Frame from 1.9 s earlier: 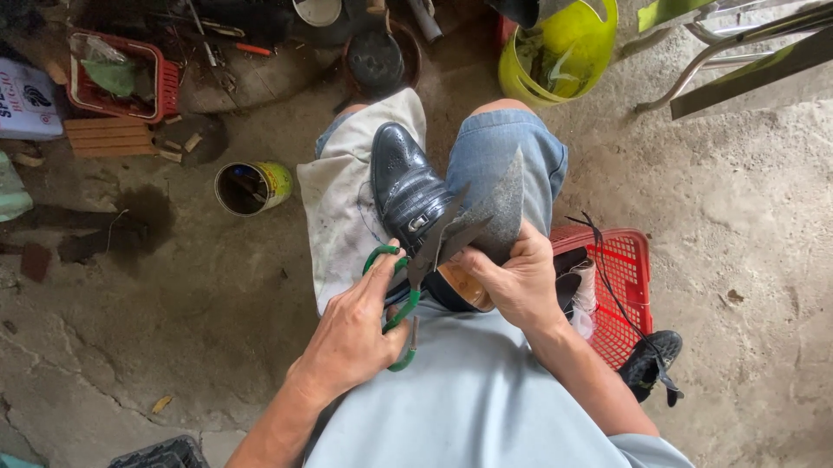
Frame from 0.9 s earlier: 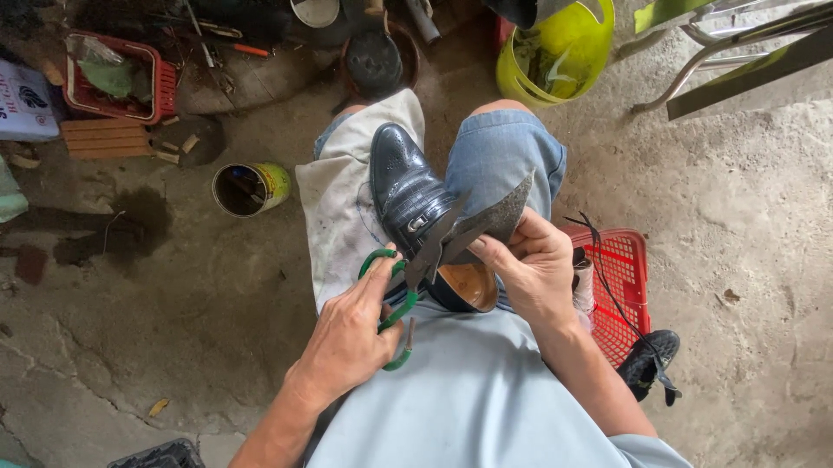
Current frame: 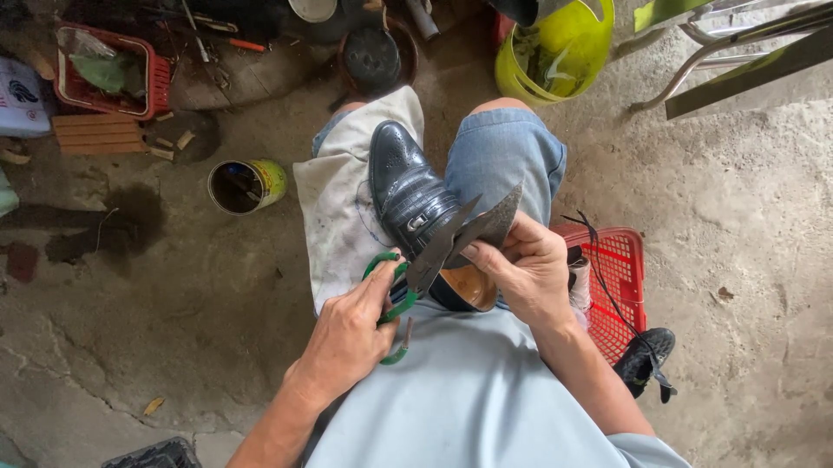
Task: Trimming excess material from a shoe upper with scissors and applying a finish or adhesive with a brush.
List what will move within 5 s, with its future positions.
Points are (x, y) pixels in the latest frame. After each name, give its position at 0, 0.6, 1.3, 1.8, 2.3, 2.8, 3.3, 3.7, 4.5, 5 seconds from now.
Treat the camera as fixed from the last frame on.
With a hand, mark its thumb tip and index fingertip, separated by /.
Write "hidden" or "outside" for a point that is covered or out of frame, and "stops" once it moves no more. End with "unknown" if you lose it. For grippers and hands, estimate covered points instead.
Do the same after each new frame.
dark gray piece of sheet material: (487, 227) (478, 239) (469, 249) (463, 252) (464, 261) (461, 255) (450, 246) (454, 242) (446, 253) (446, 250)
left hand: (377, 323)/(399, 261) (388, 323)/(398, 254) (387, 325)/(400, 254) (398, 325)/(396, 252) (385, 322)/(400, 255) (396, 323)/(402, 251) (384, 322)/(398, 259) (393, 324)/(400, 256) stops
right hand: (466, 249)/(470, 227) (473, 242)/(463, 231) (466, 249)/(458, 234) (469, 239)/(457, 231) (472, 240)/(461, 234) (472, 248)/(459, 245) (466, 243)/(459, 235) (460, 244)/(451, 241) (456, 248)/(445, 238) (449, 252)/(438, 239)

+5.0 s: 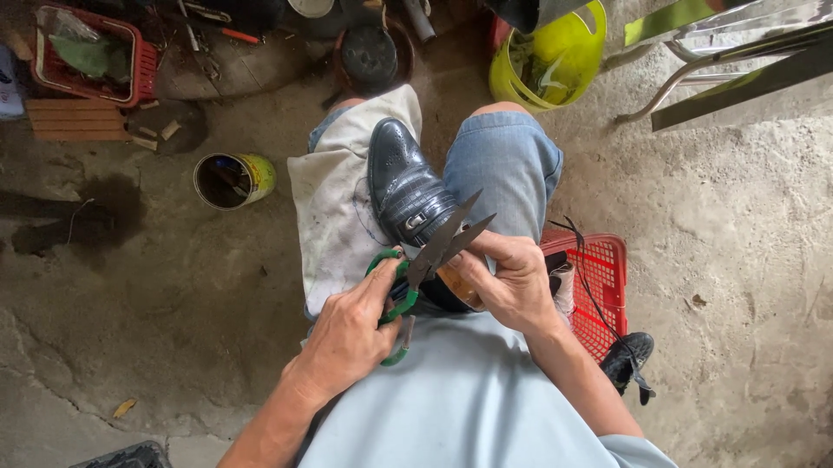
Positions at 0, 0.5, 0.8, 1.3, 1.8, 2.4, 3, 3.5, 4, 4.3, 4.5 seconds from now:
green-handled scissors: (415, 272) (414, 272) (414, 272) (413, 269) (415, 271) (353, 279) (247, 217) outside outside outside hidden
dark gray piece of sheet material: (448, 250) (445, 252) (445, 251) (443, 252) (445, 251) (456, 241) (483, 236) (471, 268) (477, 279) (452, 275) (462, 284)
left hand: (390, 320)/(399, 255) (399, 321)/(402, 257) (395, 319)/(397, 257) (400, 321)/(400, 250) (395, 322)/(401, 259) (369, 297)/(377, 248) (285, 256)/(273, 230) outside (421, 207)/(423, 196) (438, 268)/(436, 257) (442, 284)/(438, 264)
right hand: (451, 251)/(439, 239) (448, 253)/(437, 245) (449, 247)/(428, 239) (461, 243)/(445, 240) (465, 249)/(447, 249) (477, 224)/(465, 227) (518, 206)/(518, 183) (493, 236)/(480, 220) (476, 254)/(468, 228) (466, 269)/(473, 216) (471, 287)/(477, 252)

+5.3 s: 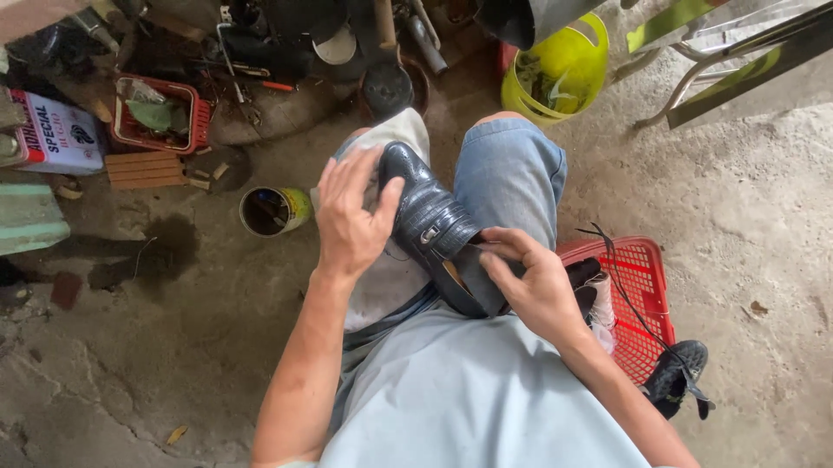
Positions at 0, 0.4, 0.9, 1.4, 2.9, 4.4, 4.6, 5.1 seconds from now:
black leather loafer with buckle: (437, 227) (433, 242) (418, 241) (419, 240) (433, 238) (419, 288) (423, 302) (427, 294)
left hand: (402, 180)/(383, 149) (388, 186)/(373, 156) (357, 200)/(346, 174) (360, 196)/(350, 169) (375, 199)/(363, 168) (399, 286)/(415, 259) (421, 324)/(437, 293) (421, 340)/(436, 303)
right hand: (487, 259)/(483, 231) (503, 270)/(492, 247) (480, 266)/(470, 242) (449, 260)/(434, 231) (429, 242)/(416, 235) (462, 302)/(456, 303) (476, 325)/(475, 328) (467, 325)/(478, 332)

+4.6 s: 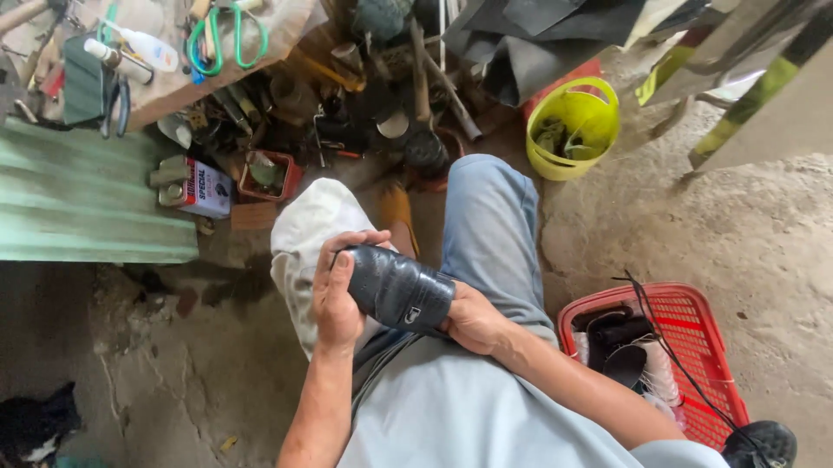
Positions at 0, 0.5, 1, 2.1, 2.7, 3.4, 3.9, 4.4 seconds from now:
black leather loafer with buckle: (401, 290) (405, 301) (429, 258) (419, 224) (344, 220) (310, 241) (251, 303) (236, 297)
left hand: (343, 251)/(364, 236) (344, 266)/(364, 246) (393, 188)/(412, 179) (396, 172)/(415, 161) (277, 163)/(302, 137) (223, 218)/(273, 173) (133, 276)/(171, 220) (117, 298)/(147, 240)
right hand: (420, 293)/(419, 295) (432, 310)/(441, 317) (456, 285)/(457, 286) (427, 245)/(424, 228) (370, 289)/(385, 207) (331, 304)/(357, 213) (319, 334)/(322, 236) (369, 267)/(364, 222)

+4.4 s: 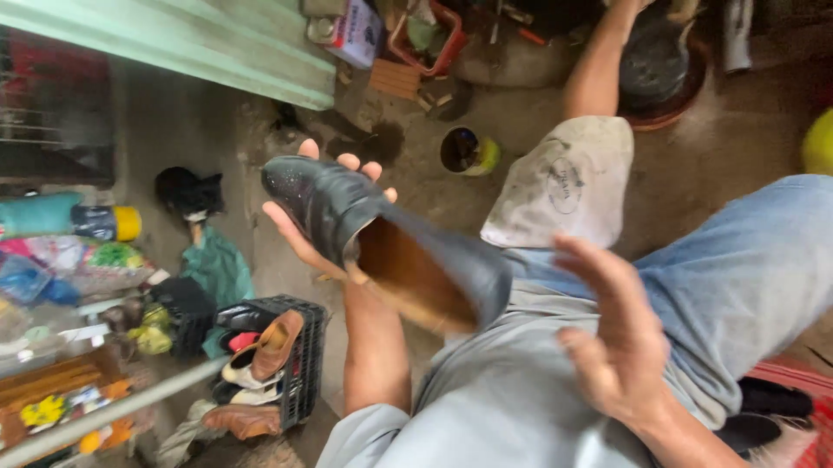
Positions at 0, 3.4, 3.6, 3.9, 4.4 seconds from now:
black leather loafer with buckle: (380, 243) (615, 244) (619, 261) (627, 267) (618, 254)
right hand: (570, 332)/(580, 249) (606, 284)/(600, 256) (608, 297)/(600, 259) (642, 347)/(617, 288) (630, 283)/(609, 255)

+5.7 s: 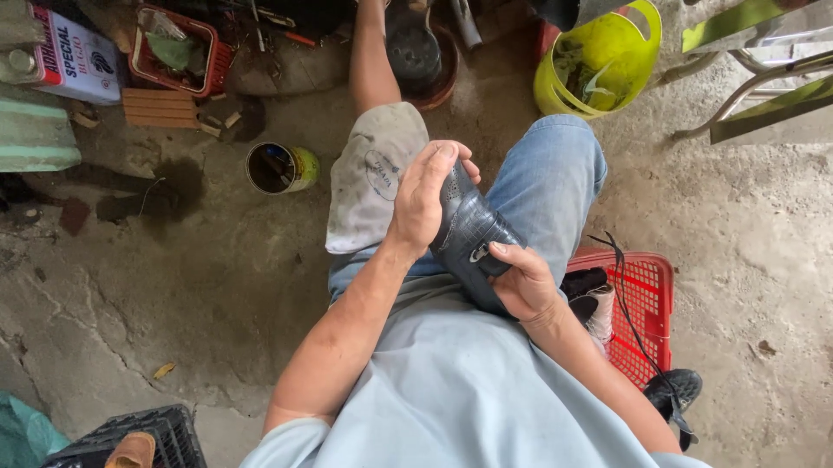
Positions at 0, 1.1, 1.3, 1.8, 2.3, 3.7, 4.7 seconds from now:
left hand: (447, 148)/(471, 158) (443, 153)/(470, 159) (445, 155)/(471, 160) (436, 152)/(462, 159) (431, 163)/(444, 137) (422, 171)/(456, 139) (407, 193)/(435, 148)
right hand: (493, 246)/(478, 245) (505, 231)/(479, 226) (509, 232)/(484, 230) (493, 232)/(470, 229) (495, 210)/(473, 210) (511, 218)/(482, 209) (522, 238)/(470, 217)

